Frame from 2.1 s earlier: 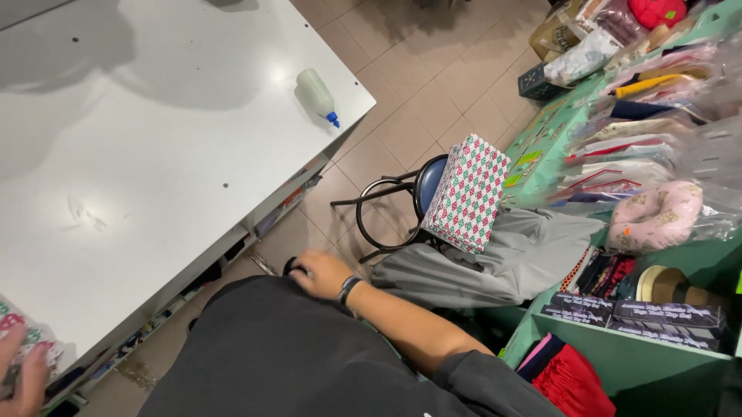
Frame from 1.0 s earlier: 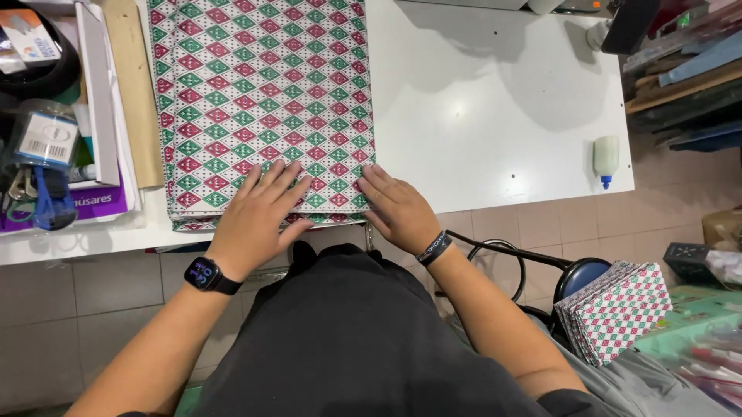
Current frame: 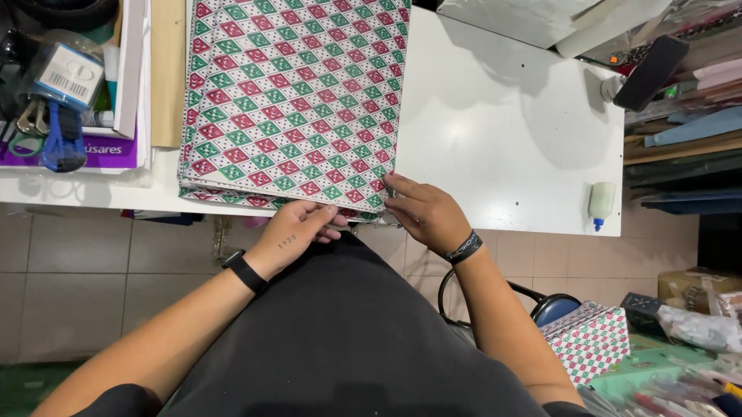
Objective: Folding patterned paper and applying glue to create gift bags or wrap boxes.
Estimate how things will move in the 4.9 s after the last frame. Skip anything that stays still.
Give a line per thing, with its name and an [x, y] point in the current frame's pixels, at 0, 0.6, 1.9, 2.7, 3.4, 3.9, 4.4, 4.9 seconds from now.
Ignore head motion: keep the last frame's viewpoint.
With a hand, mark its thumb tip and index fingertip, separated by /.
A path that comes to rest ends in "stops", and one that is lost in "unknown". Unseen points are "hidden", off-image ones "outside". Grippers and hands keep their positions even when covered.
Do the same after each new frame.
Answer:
left hand: [334, 208]/[337, 213] [337, 209]/[341, 217] [365, 215]/[363, 207] stops
right hand: [392, 208]/[384, 199] [390, 210]/[385, 204] [384, 216]/[394, 211] [383, 213]/[393, 207] [379, 219]/[391, 206] stops

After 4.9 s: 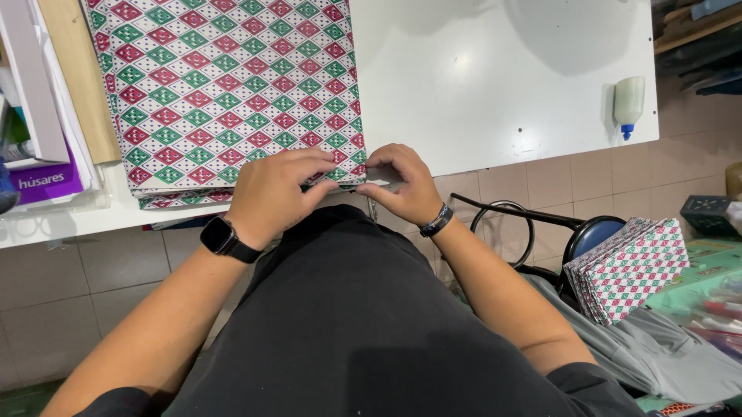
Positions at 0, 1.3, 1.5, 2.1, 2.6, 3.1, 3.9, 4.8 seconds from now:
red and green diamond-patterned paper sheet: [226, 81] [226, 83] [225, 84] [226, 82] [225, 82] [226, 82] [238, 56] [432, 70]
left hand: [332, 183]/[333, 171] [332, 181]/[332, 171] [334, 184]/[333, 171] [334, 184]/[333, 172] [340, 187]/[334, 168] [351, 188]/[338, 167] [297, 114]/[282, 114] unknown
right hand: [353, 185]/[367, 165] [357, 190]/[368, 181] [357, 191]/[366, 184] [359, 189]/[366, 179] [358, 190]/[366, 179] [356, 191]/[362, 173] [357, 190]/[354, 168] [549, 153]/[595, 99]

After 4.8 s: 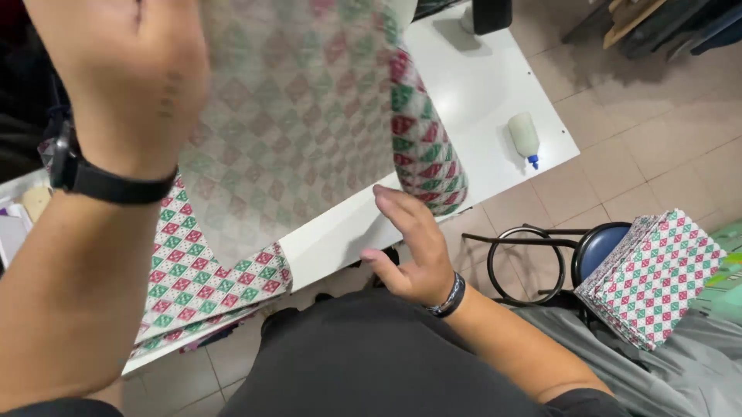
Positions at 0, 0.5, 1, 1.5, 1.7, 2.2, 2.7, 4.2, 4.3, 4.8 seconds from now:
red and green diamond-patterned paper sheet: [296, 189] [360, 165] [349, 152] [353, 162] [356, 162] [351, 160] [350, 164] [347, 156] stops
small glue bottle with blue nozzle: [524, 138] [524, 138] [524, 138] [500, 122] [472, 71] [440, 19] [437, 23] [487, 127] [490, 132] [508, 148]
right hand: [361, 248]/[378, 197] [419, 193]/[427, 154] [442, 167]/[443, 135] [495, 110]/[500, 115] [475, 58]/[465, 62] [422, 24]/[432, 17] [419, 29]/[428, 25] [468, 133]/[473, 128] [471, 139]/[476, 134] [493, 149]/[490, 146]

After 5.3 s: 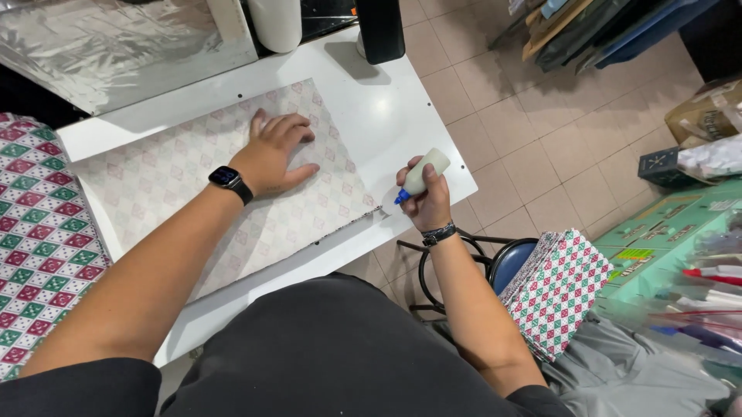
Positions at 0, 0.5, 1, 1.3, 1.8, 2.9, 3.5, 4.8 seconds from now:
red and green diamond-patterned paper sheet: [232, 191] [239, 206] [266, 204] [246, 229] [244, 227] [252, 210] [256, 211] [253, 217]
small glue bottle with blue nozzle: [424, 174] [425, 173] [425, 174] [424, 175] [418, 174] [283, 46] [297, 68] [364, 181]
left hand: [318, 169]/[310, 141] [328, 168]/[297, 126] [302, 139]/[247, 119] [271, 156]/[194, 145] [309, 185]/[286, 138] [300, 149]/[269, 114] [297, 149]/[269, 121] [302, 158]/[268, 97]
right hand: [430, 165]/[411, 166] [435, 162]/[415, 163] [435, 163]/[415, 164] [435, 163]/[415, 163] [426, 161]/[409, 163] [263, 49]/[282, 38] [279, 71]/[296, 68] [348, 187]/[354, 175]

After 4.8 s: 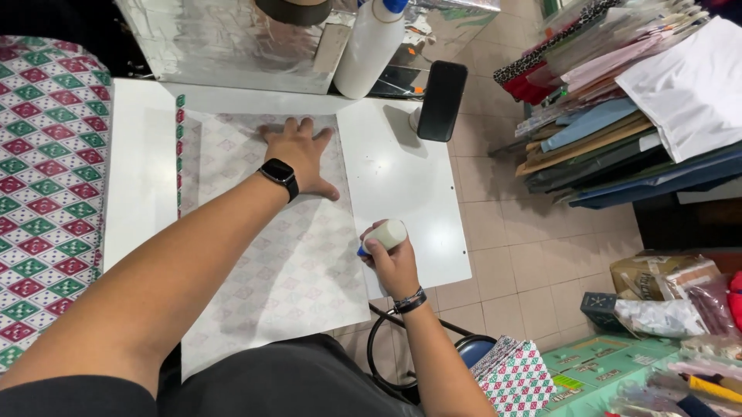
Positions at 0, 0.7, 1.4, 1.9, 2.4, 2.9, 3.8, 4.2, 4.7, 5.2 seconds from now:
red and green diamond-patterned paper sheet: [269, 232] [263, 230] [259, 221] [263, 224] [249, 209] [260, 203] [254, 201] [254, 202] [254, 203] [249, 211]
small glue bottle with blue nozzle: [384, 236] [387, 290] [430, 268] [419, 244] [425, 248] stops
left hand: [338, 195]/[327, 131] [340, 193]/[327, 130] [293, 208]/[299, 190] [134, 307]/[204, 303] [182, 275]/[185, 264] [182, 265]/[183, 257] [219, 275]/[213, 239] [238, 287]/[212, 248] [185, 292]/[185, 243] [149, 296]/[166, 256]
right hand: [367, 236]/[374, 226] [366, 299]/[376, 280] [413, 263]/[423, 264] [410, 241]/[433, 248] [289, 326]/[304, 304] [227, 306]/[249, 250] [226, 306]/[244, 252] [229, 321]/[241, 264] [315, 298]/[338, 257] [321, 285]/[355, 253]

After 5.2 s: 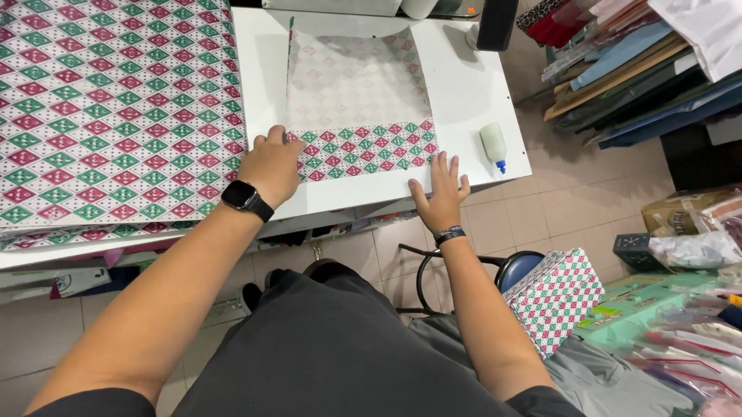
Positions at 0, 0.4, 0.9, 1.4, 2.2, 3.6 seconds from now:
red and green diamond-patterned paper sheet: [361, 107] [362, 118] [358, 143] [356, 142] [361, 115] [354, 115]
left hand: [294, 177]/[298, 150] [319, 179]/[337, 162] [363, 199]/[362, 185] [359, 200]/[359, 187] [347, 166]/[351, 152] [357, 181]/[354, 162]
right hand: [410, 180]/[434, 156] [389, 205]/[415, 191] [449, 172]/[445, 178] [448, 169]/[448, 171] [386, 193]/[386, 189] [375, 198]/[374, 192]

